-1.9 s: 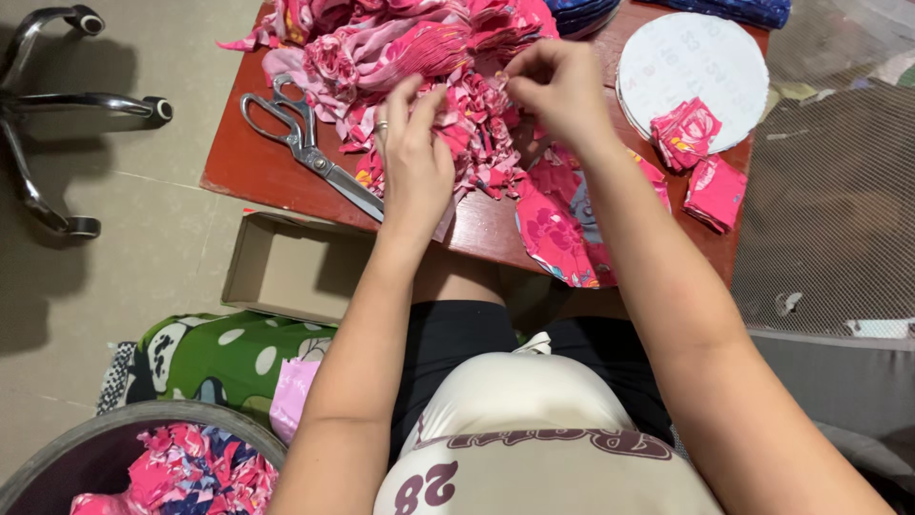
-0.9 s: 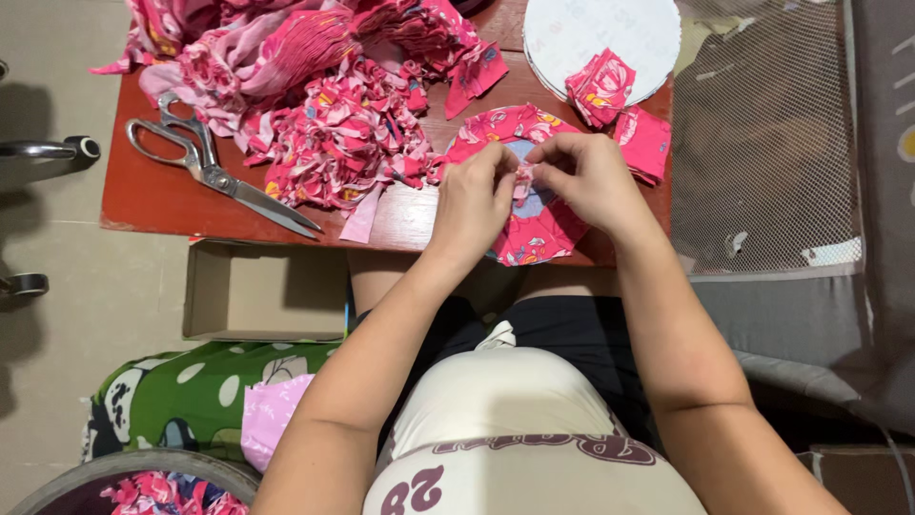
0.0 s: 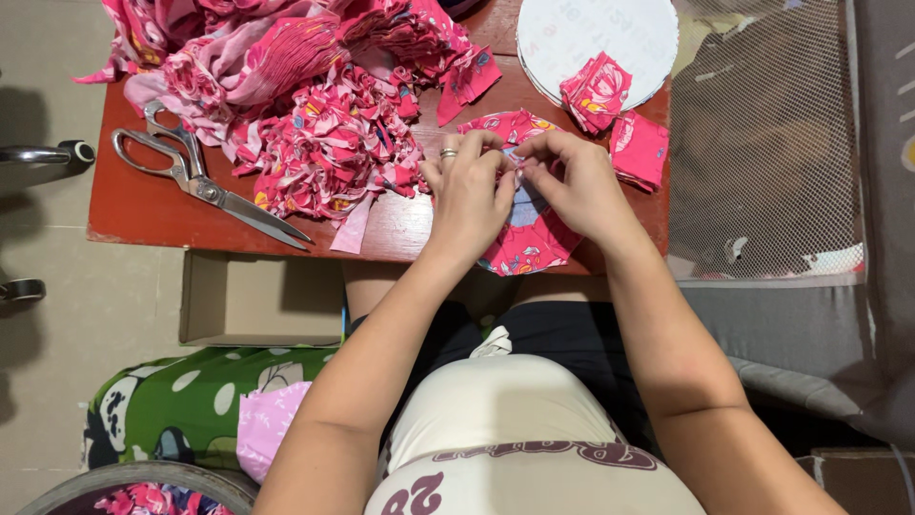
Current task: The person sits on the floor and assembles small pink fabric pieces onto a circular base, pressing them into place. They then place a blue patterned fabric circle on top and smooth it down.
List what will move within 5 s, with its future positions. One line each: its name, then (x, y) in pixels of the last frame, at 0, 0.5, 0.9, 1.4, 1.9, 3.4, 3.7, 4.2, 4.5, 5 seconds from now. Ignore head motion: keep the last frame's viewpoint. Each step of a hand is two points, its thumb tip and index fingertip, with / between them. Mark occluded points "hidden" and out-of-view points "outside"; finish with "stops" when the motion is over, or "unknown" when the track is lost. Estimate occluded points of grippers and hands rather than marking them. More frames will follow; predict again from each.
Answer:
small pink and white fabric scrap: hidden hidden hidden hidden hidden hidden hidden (398, 123) (413, 106) (509, 173)
left hand: (511, 178)/(505, 174) (500, 172)/(497, 167) (513, 174)/(506, 170) (492, 175)/(486, 172) (529, 179)/(525, 172) (473, 196)/(489, 166) (452, 199)/(461, 168) (378, 190)/(387, 173) (377, 182)/(383, 159) (463, 193)/(472, 178)
right hand: (526, 167)/(524, 151) (542, 157)/(541, 142) (536, 161)/(532, 141) (563, 162)/(557, 139) (544, 166)/(538, 142) (533, 139)/(524, 123) (461, 131)/(456, 116) (408, 132)/(392, 113) (421, 98)/(414, 88) (526, 179)/(519, 170)

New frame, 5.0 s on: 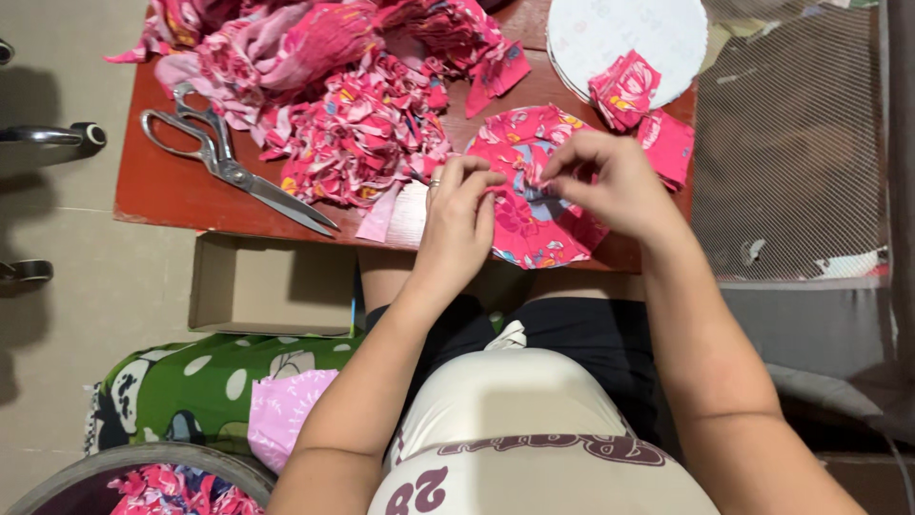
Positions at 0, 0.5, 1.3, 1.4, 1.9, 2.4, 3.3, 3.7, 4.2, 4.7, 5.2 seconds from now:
clump of pink floral fabric scraps: hidden hidden (426, 129) (429, 128) (440, 124) (529, 151) (552, 189) (551, 186) (553, 184) (555, 183) (547, 181)
left hand: (490, 196)/(500, 181) (517, 199)/(519, 182) (435, 205)/(433, 188) (431, 201)/(432, 182) (431, 171)/(430, 153) (495, 166)/(498, 131) (543, 187)/(545, 164) (554, 194)/(547, 176) (551, 191)/(544, 188) (543, 207)/(547, 180) (539, 208)/(539, 183)
right hand: (552, 185)/(546, 176) (551, 176)/(540, 160) (440, 133)/(438, 107) (439, 133)/(434, 112) (452, 99)/(448, 86) (555, 131)/(554, 113) (566, 183)/(567, 175) (570, 174)/(573, 167) (565, 200)/(572, 187) (591, 203)/(570, 182) (581, 201)/(562, 178)

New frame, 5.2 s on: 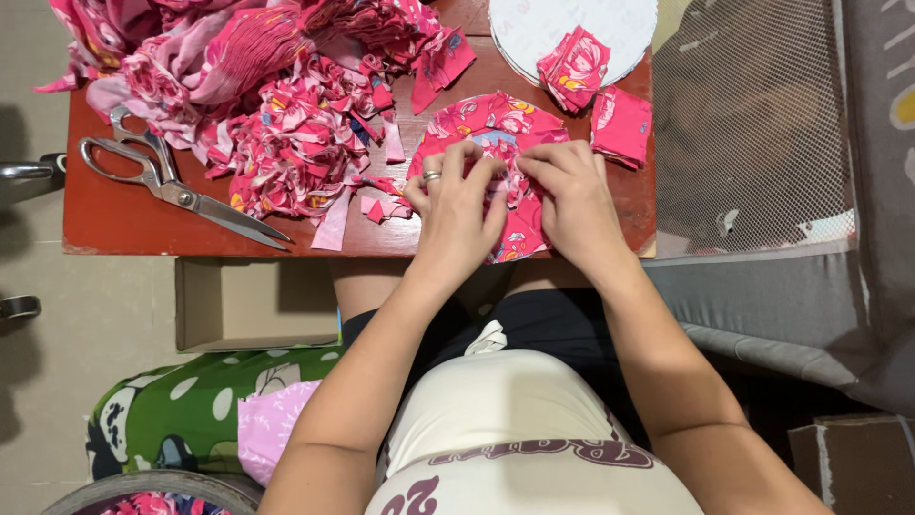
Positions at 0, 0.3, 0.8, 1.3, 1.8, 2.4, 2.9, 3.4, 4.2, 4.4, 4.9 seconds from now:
clump of pink floral fabric scraps: (509, 167) (510, 163) (500, 161) (498, 157) stops
twisted pink floral fabric strip: (382, 185) (382, 185) (382, 185) (382, 185) (382, 185) (397, 173) (382, 184) (414, 153) (487, 182) (490, 189) (494, 191)
left hand: (504, 197)/(500, 170) (509, 192)/(501, 188) (512, 204)/(500, 181) (373, 203)/(371, 178) (353, 203)/(344, 185) (379, 212)/(366, 183) (366, 205)/(362, 190) (377, 201)/(368, 183) (481, 199)/(482, 176) (488, 197)/(484, 179) (490, 195)/(484, 185)
right hand: (546, 185)/(524, 163) (548, 184)/(525, 173) (537, 182)/(516, 169) (415, 138)/(415, 129) (395, 161)/(391, 148) (423, 168)/(415, 160) (394, 194)/(395, 170) (433, 145)/(432, 141) (513, 186)/(508, 166) (513, 186)/(512, 171) (525, 195)/(510, 187)

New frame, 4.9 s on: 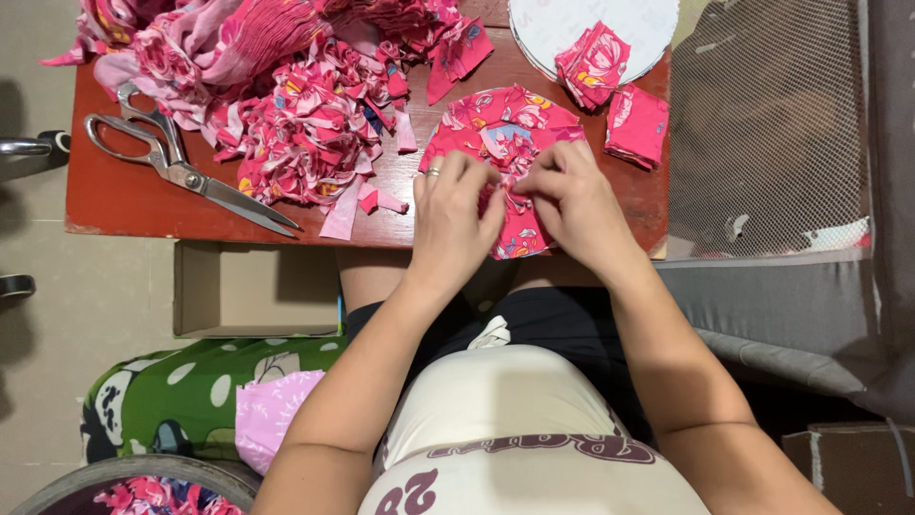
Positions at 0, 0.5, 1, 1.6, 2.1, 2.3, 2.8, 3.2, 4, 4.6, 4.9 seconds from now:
twisted pink floral fabric strip: (509, 190) (522, 189) (475, 191) (475, 191) hidden hidden hidden hidden hidden hidden hidden
small hot pink fabric offcut: (370, 202) (370, 202) (370, 202) (344, 206) (437, 192) (517, 176) hidden hidden hidden hidden hidden
stack of light pink fabric strips: (405, 133) (405, 133) (405, 133) (405, 133) (405, 133) (405, 133) (405, 133) (405, 133) (426, 157) (485, 183) (492, 186)
left hand: (501, 194)/(496, 184) (518, 208)/(508, 191) (464, 204)/(454, 184) (353, 219)/(336, 198) (411, 207)/(414, 187) (452, 203)/(454, 182) (483, 187)/(483, 166) (449, 193)/(450, 170) (420, 163)/(429, 159) (480, 182)/(484, 184) (488, 182)/(491, 185)
right hand: (536, 196)/(521, 187) (565, 189)/(543, 172) (501, 181)/(492, 166) (391, 202)/(385, 183) (465, 188)/(468, 180) (542, 165)/(543, 158) (531, 132)/(532, 125) (481, 137)/(479, 126) (431, 157)/(438, 153) (496, 182)/(498, 173) (502, 179)/(503, 173)

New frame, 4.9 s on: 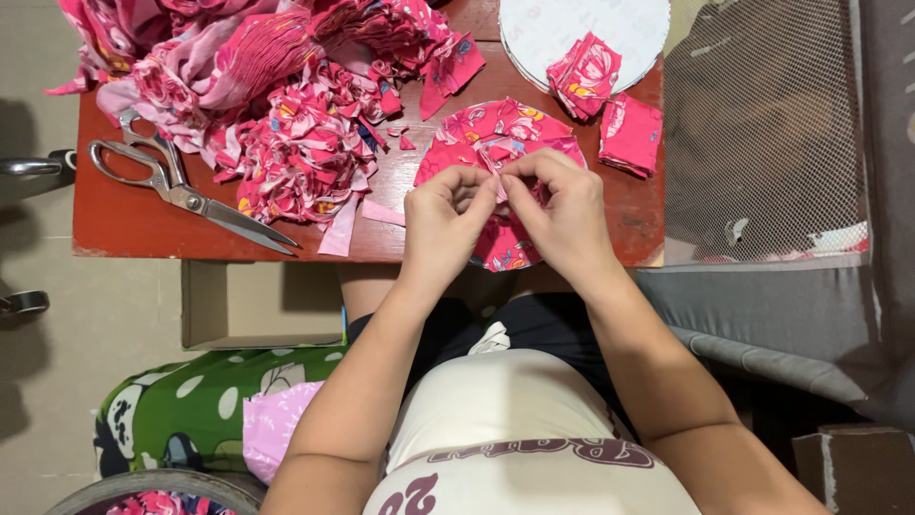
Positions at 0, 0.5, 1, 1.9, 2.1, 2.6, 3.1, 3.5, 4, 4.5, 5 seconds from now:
stack of light pink fabric strips: (497, 185) (488, 189) (493, 188) (500, 191) (500, 190) (482, 192) (484, 187) (487, 187) (472, 189) (480, 186) (485, 188)
left hand: (494, 181)/(496, 184) (479, 180)/(482, 185) (485, 179)/(487, 182) (494, 186)/(498, 187) (493, 186)/(497, 187) (473, 185)/(478, 187) (475, 182)/(479, 185) (480, 185)/(487, 185) (462, 182)/(471, 185) (472, 181)/(480, 182) (476, 186)/(483, 190)
right hand: (508, 177)/(508, 171) (556, 148)/(551, 142) (530, 169)/(526, 157) (508, 183)/(510, 176) (512, 183)/(510, 178) (530, 133)/(531, 125) (529, 151)/(524, 141) (499, 181)/(498, 171) (521, 141)/(523, 137) (495, 181)/(494, 168) (497, 182)/(498, 176)

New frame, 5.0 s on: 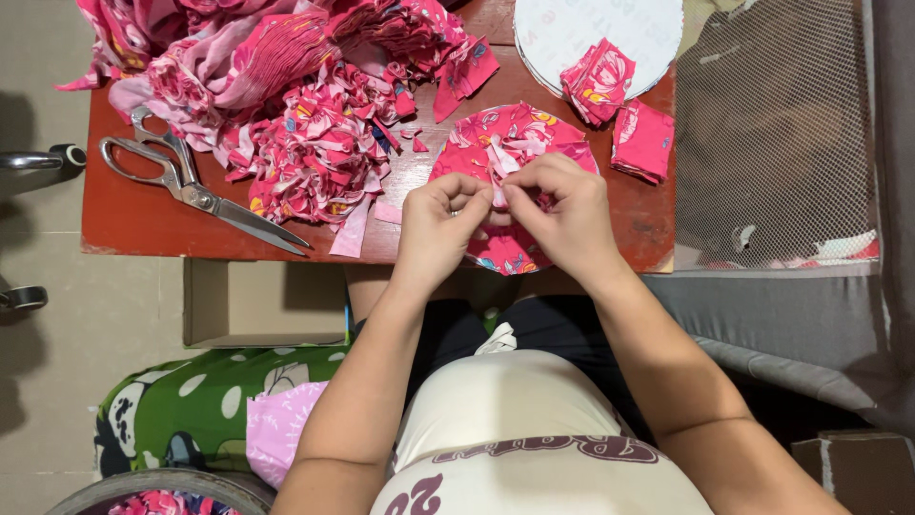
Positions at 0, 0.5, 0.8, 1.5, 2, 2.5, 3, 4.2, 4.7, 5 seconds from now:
stack of light pink fabric strips: (497, 195) (459, 206) (480, 201) (508, 182) (505, 178) (516, 177) stops
left hand: (488, 192)/(495, 197) (448, 198)/(454, 203) (471, 192)/(476, 198) (484, 184)/(478, 165) (490, 180)/(484, 172) (490, 195)/(503, 181) (513, 215)/(516, 180) (492, 209)/(485, 158) (486, 210)/(470, 160) (504, 206)/(490, 150)
right hand: (511, 190)/(511, 183) (514, 177)/(518, 174) (518, 178)/(514, 160) (527, 166)/(519, 143) (514, 174)/(503, 140) (554, 185)/(525, 170) (544, 197)/(517, 166) (521, 198)/(511, 159) (475, 242)/(486, 165) (523, 241)/(540, 155)

